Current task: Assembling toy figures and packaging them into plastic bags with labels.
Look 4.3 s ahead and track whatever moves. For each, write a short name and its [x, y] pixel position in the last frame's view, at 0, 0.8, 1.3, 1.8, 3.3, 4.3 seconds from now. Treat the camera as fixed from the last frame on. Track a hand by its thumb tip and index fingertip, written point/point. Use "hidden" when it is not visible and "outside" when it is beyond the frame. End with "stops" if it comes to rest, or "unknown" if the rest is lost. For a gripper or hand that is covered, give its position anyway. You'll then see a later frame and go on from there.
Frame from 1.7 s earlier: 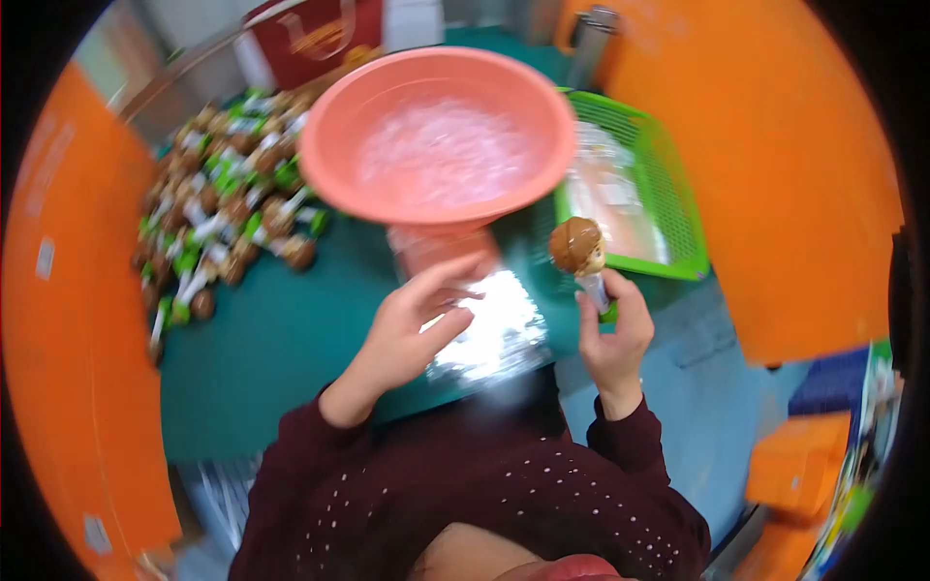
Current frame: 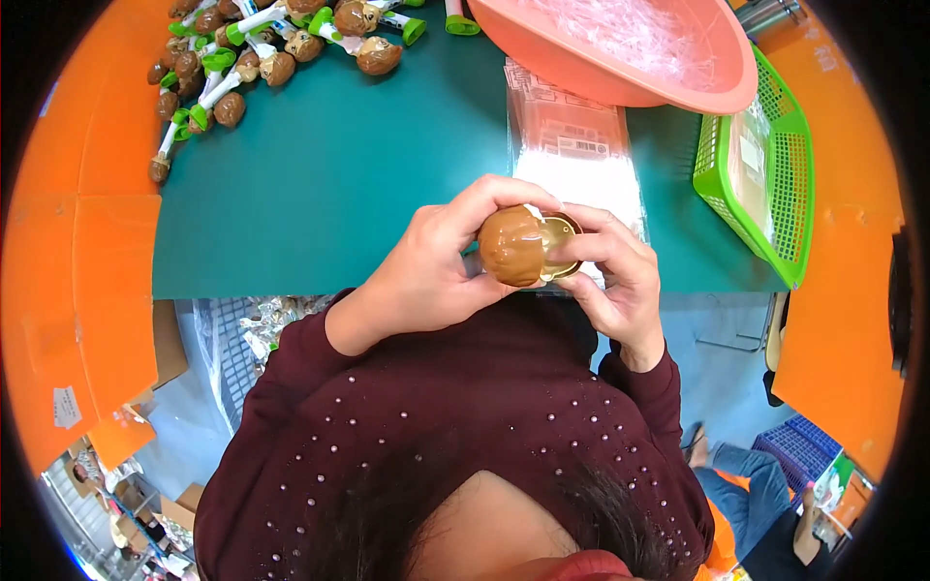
brown-haired toy figure with green base: [520, 250] [513, 272] [520, 285] [526, 286] [521, 267] [491, 252]
left hand: [536, 282]/[545, 203] [527, 296]/[530, 245] [519, 295]/[531, 272] [513, 301]/[528, 288] [498, 258]/[526, 235] [500, 232]/[483, 224]
right hand: [552, 276]/[559, 249] [535, 295]/[550, 268] [536, 300]/[553, 278] [536, 303]/[568, 251] [548, 238]/[545, 231] [534, 225]/[525, 220]

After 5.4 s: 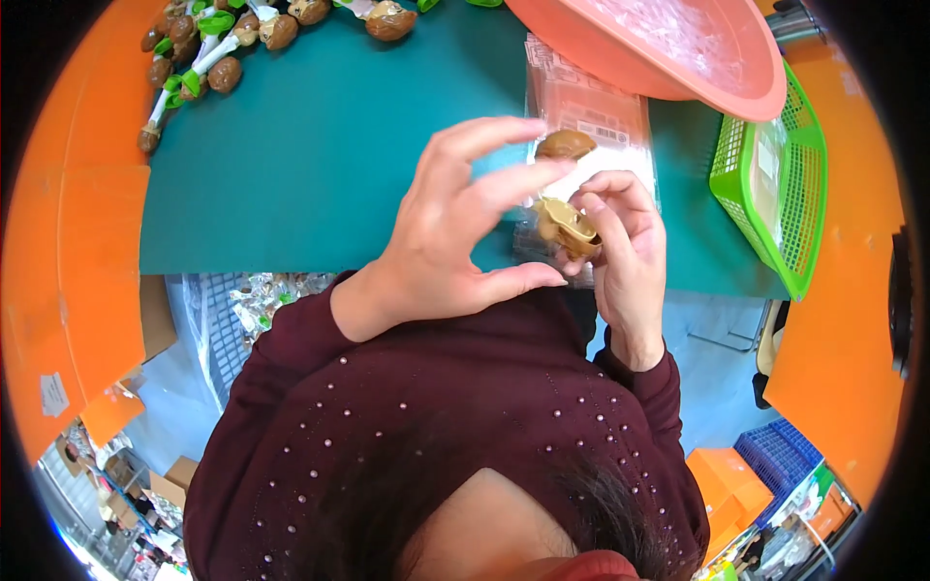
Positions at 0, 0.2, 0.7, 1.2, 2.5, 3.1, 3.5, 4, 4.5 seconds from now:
brown-haired toy figure with green base: [565, 215] [565, 215] [549, 213] [551, 212] [555, 234] [560, 238] [548, 245] [551, 229] [537, 211]
left hand: [553, 266]/[564, 169] [553, 264]/[555, 217] [537, 249]/[535, 224] [537, 245]/[533, 231] [568, 191]/[581, 216] [576, 196]/[579, 222] [565, 209]/[564, 231] [557, 258]/[548, 243] [521, 236]/[525, 207]
right hand: [591, 199]/[589, 185] [585, 207]/[576, 196] [564, 244]/[577, 227] [566, 252]/[580, 239] [616, 221]/[607, 172] [608, 230]/[603, 169] [596, 235]/[597, 175] [587, 247]/[588, 205] [558, 231]/[556, 208]

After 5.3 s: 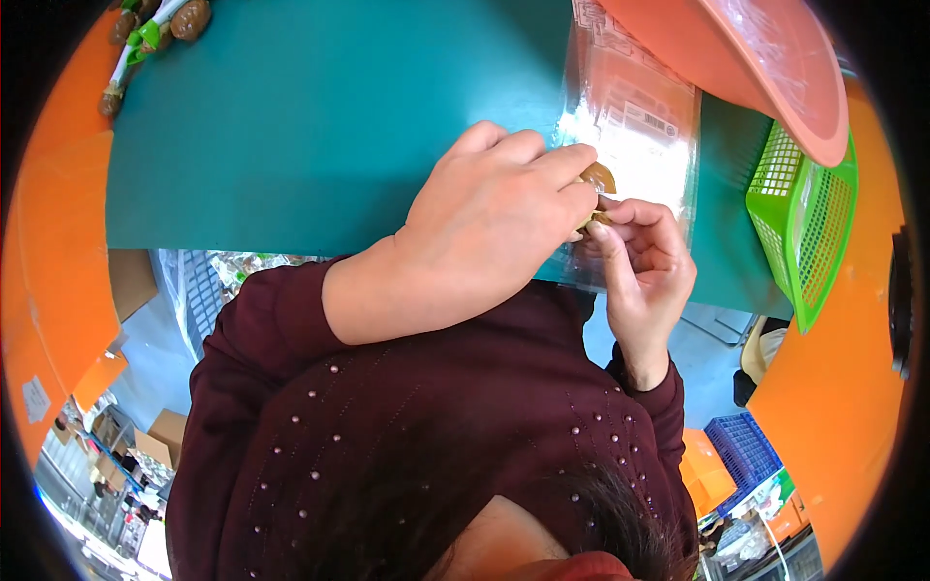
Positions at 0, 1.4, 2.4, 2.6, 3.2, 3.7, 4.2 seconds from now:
brown-haired toy figure with green base: [591, 198] [576, 182] [592, 179] [597, 181] [614, 174] [699, 222] [724, 259]
left hand: [557, 229]/[565, 206] [543, 206]/[544, 201] [564, 205]/[574, 185] [566, 206]/[577, 186] [591, 188]/[594, 165] [722, 152]/[714, 206] [751, 198]/[729, 234]
right hand: [597, 225]/[608, 212] [587, 216]/[594, 205] [610, 199]/[612, 196] [614, 202]/[616, 196] [647, 195]/[648, 169] [765, 214]/[764, 162] [773, 248]/[766, 190]

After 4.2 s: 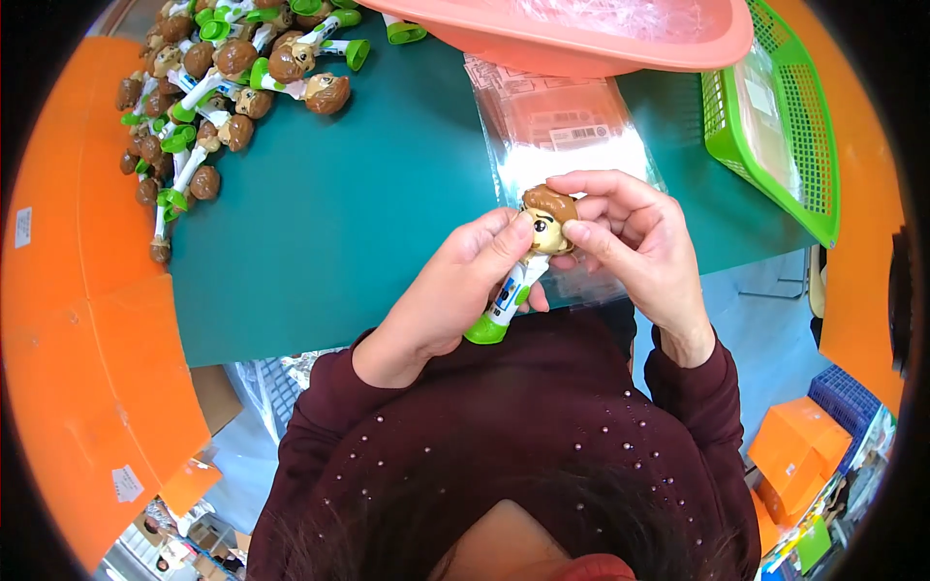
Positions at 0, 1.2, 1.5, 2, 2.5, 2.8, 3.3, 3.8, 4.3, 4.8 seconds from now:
brown-haired toy figure with green base: [530, 259] [546, 298] [516, 304] [509, 292] [534, 268] [501, 289] [508, 273] [512, 288] [512, 289] [504, 291]
left hand: [520, 207]/[558, 230] [536, 284]/[551, 261] [520, 308]/[533, 272] [499, 287]/[510, 257] [516, 266]/[523, 234] [494, 285]/[497, 265] [496, 266]/[497, 248] [499, 284]/[498, 265] [502, 286]/[499, 267] [494, 287]/[490, 269]
right hand: [570, 225]/[552, 183] [568, 260]/[562, 242] [530, 298]/[531, 283] [532, 280]/[528, 265] [550, 258]/[549, 247] [522, 280]/[521, 273] [526, 261]/[528, 252] [529, 281]/[525, 273] [529, 281]/[522, 271] [522, 280]/[515, 274]

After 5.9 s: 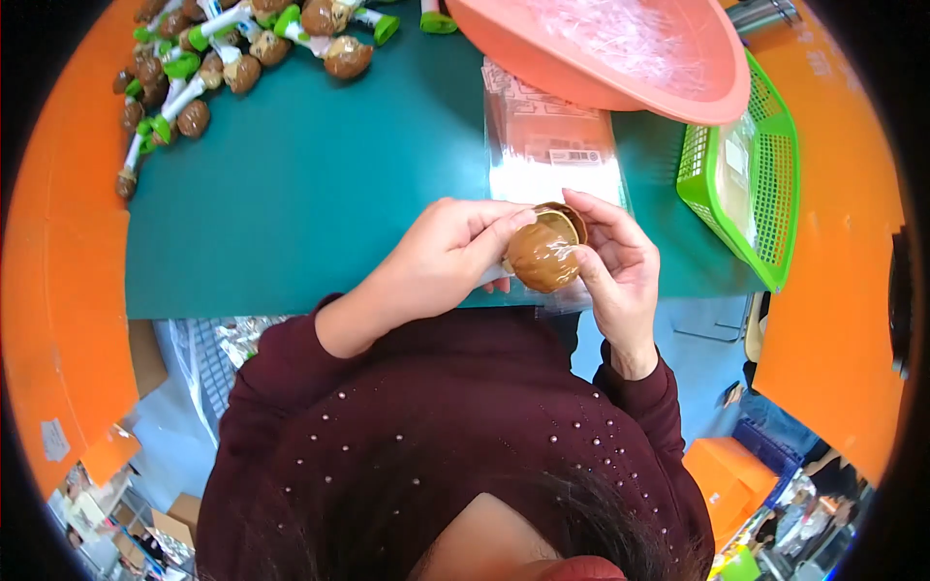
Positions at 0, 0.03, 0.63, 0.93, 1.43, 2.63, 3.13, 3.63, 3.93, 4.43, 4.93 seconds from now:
brown-haired toy figure with green base: [538, 250] [546, 257] [574, 399] [573, 455] [585, 468] [854, 342] hidden hidden hidden hidden hidden
brown-haired toy figure with green base: hidden hidden hidden hidden hidden hidden hidden hidden hidden [376, 133] [510, 179]
clear plastic bag with label: [555, 167] [555, 167] [555, 167] [555, 167] [555, 167] [555, 167] [555, 167] [555, 167] [555, 167] [549, 181] [541, 189]
left hand: [526, 217]/[544, 223] [531, 223]/[550, 228] [553, 376]/[577, 330] [549, 438]/[572, 390] [566, 456]/[583, 412] [761, 364]/[783, 330] [742, 309]/[768, 279] unknown
right hand: [562, 248]/[570, 192] [569, 255]/[572, 198] [605, 385]/[608, 349] [590, 441]/[601, 413] [625, 477]/[635, 413] [874, 337]/[868, 316] [858, 296]/[847, 285] [850, 312]/[844, 291] [866, 342]/[866, 317] [633, 196]/[630, 175] [601, 198]/[616, 144]

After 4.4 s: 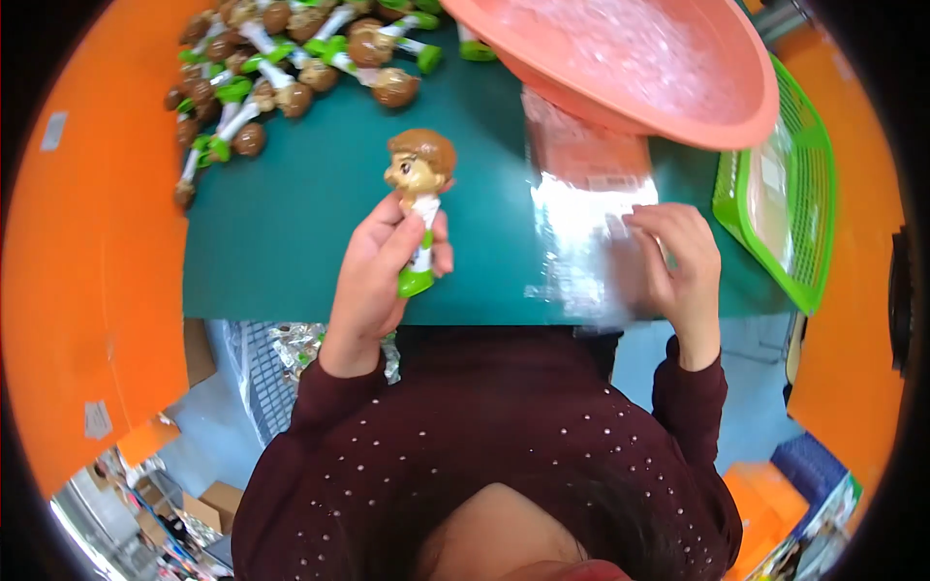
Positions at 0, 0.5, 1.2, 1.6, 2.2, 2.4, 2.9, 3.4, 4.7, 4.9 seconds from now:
brown-haired toy figure with green base: [420, 208] [527, 233] [675, 330] [667, 336] [713, 300] [722, 301] [706, 270] [681, 270] [568, 192] [563, 204]
clear plastic bag with label: [589, 211] [583, 217] [592, 213] [592, 220] [592, 218] [598, 216] [592, 216] [565, 224] [555, 201] [539, 205]
left hand: [418, 215]/[438, 192] [542, 237]/[543, 212] [656, 295]/[662, 267] [667, 272]/[668, 260] [693, 259]/[693, 258] [704, 263]/[703, 264] [681, 266]/[705, 239] [663, 313]/[696, 257] [559, 296]/[555, 205] [542, 301]/[550, 217]
right hand: [633, 241]/[629, 224] [613, 239]/[625, 192] [691, 342]/[698, 322] [678, 354]/[688, 339] [714, 326]/[719, 297] [717, 318]/[727, 282] [708, 288]/[707, 262] [690, 302]/[709, 260] [581, 258]/[591, 221] [591, 278]/[604, 237]

